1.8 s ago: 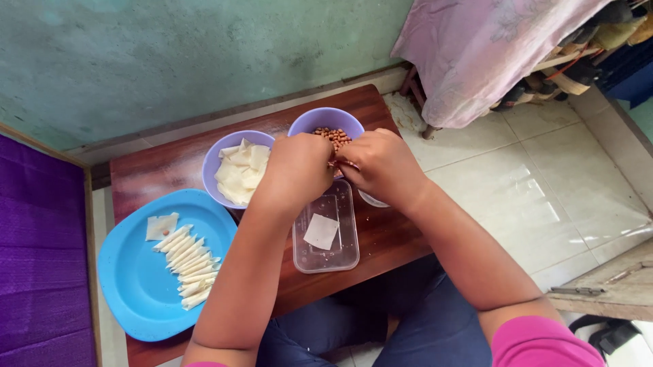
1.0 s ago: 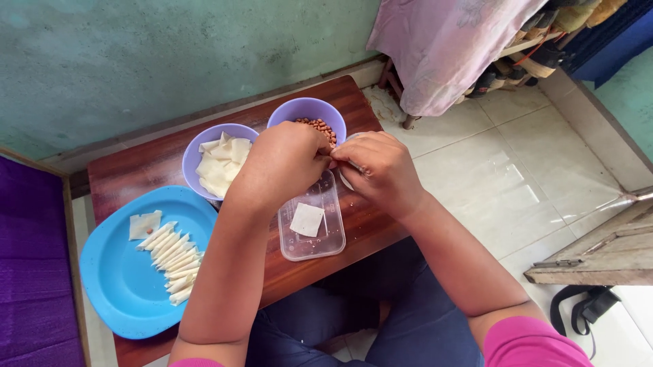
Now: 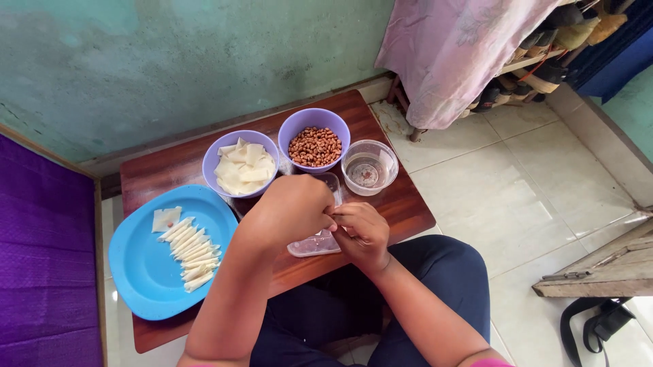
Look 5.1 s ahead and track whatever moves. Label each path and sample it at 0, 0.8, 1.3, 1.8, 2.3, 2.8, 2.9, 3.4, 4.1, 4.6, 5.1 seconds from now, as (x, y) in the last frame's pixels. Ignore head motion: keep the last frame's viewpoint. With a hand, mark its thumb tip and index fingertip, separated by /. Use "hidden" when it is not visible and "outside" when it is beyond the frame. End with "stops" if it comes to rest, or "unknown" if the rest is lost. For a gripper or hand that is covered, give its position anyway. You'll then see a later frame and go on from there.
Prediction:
small white square pastry wrapper: (309, 216) (309, 216) (316, 212) (312, 217) (312, 221) (324, 226) (321, 227) (280, 263) (236, 313) outside outside
left hand: (326, 222)/(320, 223) (315, 208)/(320, 210) (317, 205)/(318, 201) (309, 205)/(313, 207) (309, 210)/(312, 207) (308, 217)/(305, 210) (305, 218)/(303, 212) (247, 272)/(247, 263) (216, 354)/(214, 343) outside outside
right hand: (328, 216)/(331, 221) (323, 211)/(323, 213) (333, 203)/(327, 200) (324, 227)/(320, 214) (324, 222)/(322, 219) (319, 225)/(314, 220) (316, 226)/(311, 223) (263, 266)/(258, 259) (230, 323)/(222, 317) outside outside

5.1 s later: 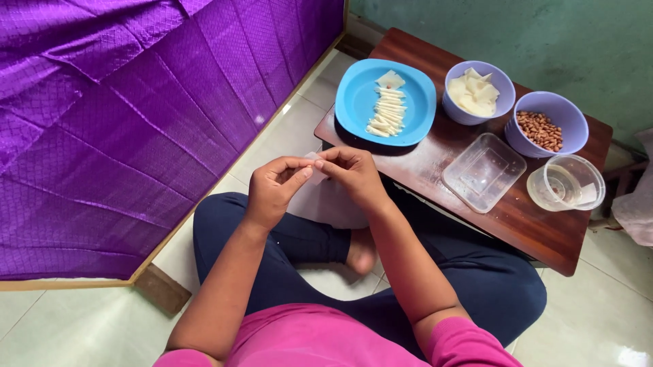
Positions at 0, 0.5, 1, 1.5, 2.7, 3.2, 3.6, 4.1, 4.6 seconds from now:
small white square pastry wrapper: (315, 168) (310, 167) (327, 158) (337, 158) (333, 165) (336, 170) (333, 170) (335, 167) (348, 162)
left hand: (313, 171)/(315, 162) (308, 175)/(308, 167) (326, 166)/(325, 157) (324, 153)/(321, 144) (326, 162)/(325, 157) (326, 162)/(325, 158) (326, 162)/(326, 158) (327, 159)/(330, 156) (340, 150)/(345, 150)
right hand: (313, 164)/(313, 159) (310, 169)/(310, 164) (328, 160)/(326, 156) (331, 153)/(329, 149) (327, 163)/(329, 159) (329, 165)/(329, 160) (329, 164)/(327, 160) (331, 163)/(331, 159) (339, 157)/(340, 154)

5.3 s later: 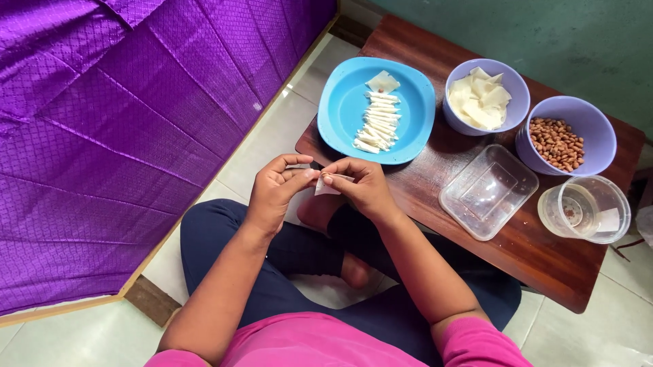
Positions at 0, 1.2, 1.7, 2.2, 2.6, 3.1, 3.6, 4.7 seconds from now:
small white square pastry wrapper: (326, 185) (320, 182) (324, 181) (329, 181) (350, 183) (373, 200) (391, 254) (449, 320)
left hand: (311, 173)/(309, 159) (320, 181)/(309, 169) (321, 179)/(310, 173) (325, 183)/(315, 180) (349, 185)/(335, 184) (372, 202)/(358, 202) (394, 258)/(379, 259) (450, 338)/(461, 333)
right hand: (319, 182)/(321, 174) (319, 188)/(319, 176) (319, 189)/(320, 173) (324, 190)/(324, 170) (345, 185)/(346, 164) (370, 205)/(374, 178) (394, 255)/(400, 221) (457, 313)/(473, 293)

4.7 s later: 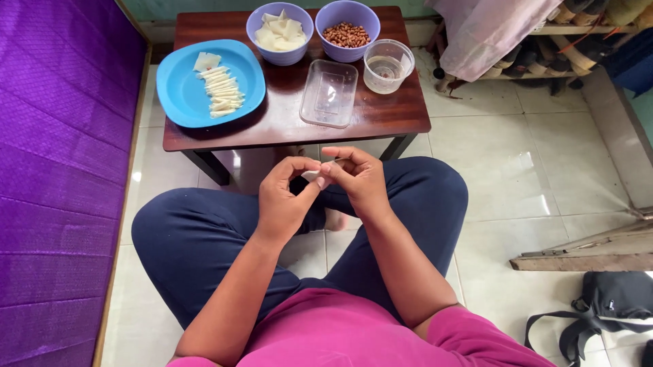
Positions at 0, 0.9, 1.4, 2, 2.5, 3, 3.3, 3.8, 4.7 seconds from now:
small white square pastry wrapper: (317, 172) (350, 165) (386, 115) (357, 80) (356, 87) (346, 84) (343, 85) (343, 85) (349, 85)
left hand: (323, 181)/(321, 169) (358, 164)/(352, 154) (392, 111)/(393, 98) (360, 79)/(358, 65) (361, 85)/(359, 69) (347, 86)/(350, 74) (346, 88)/(348, 76) stops
right hand: (322, 166)/(326, 148) (351, 161)/(353, 154) (391, 113)/(395, 109) (356, 80)/(359, 76) (360, 83)/(363, 76) (353, 85)/(355, 77) (348, 85)/(351, 75) (345, 92)/(350, 76) (346, 91)/(349, 77)

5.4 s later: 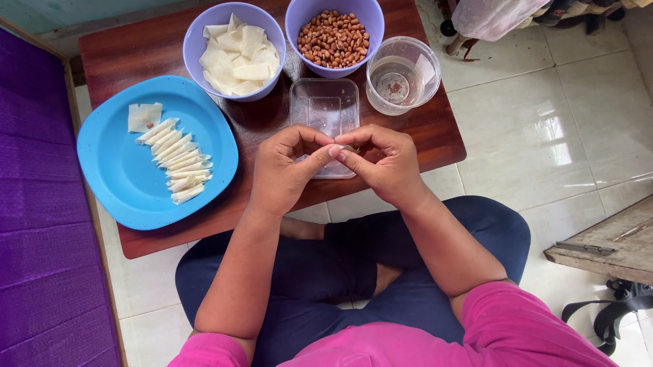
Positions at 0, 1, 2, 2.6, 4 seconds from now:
small white square pastry wrapper: (342, 150) (337, 154) (330, 169) (339, 151) (340, 154)
right hand: (336, 156)/(337, 143) (339, 149)/(340, 152) (335, 161)/(336, 156) (336, 158)/(336, 133) (336, 157)/(339, 129)

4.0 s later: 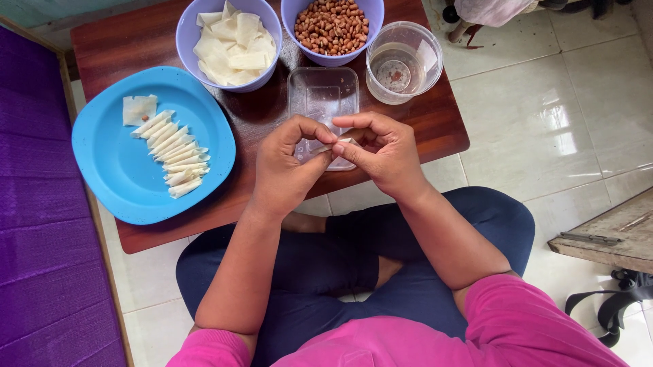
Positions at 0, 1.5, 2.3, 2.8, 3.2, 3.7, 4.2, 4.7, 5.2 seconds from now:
left hand: (336, 154)/(329, 146) (339, 145)/(320, 121) (342, 151)/(328, 125) (332, 143)/(319, 118) (333, 144)/(317, 118) (334, 147)/(321, 119) (325, 135)/(312, 114) (335, 140)/(327, 118) (333, 144)/(326, 123)

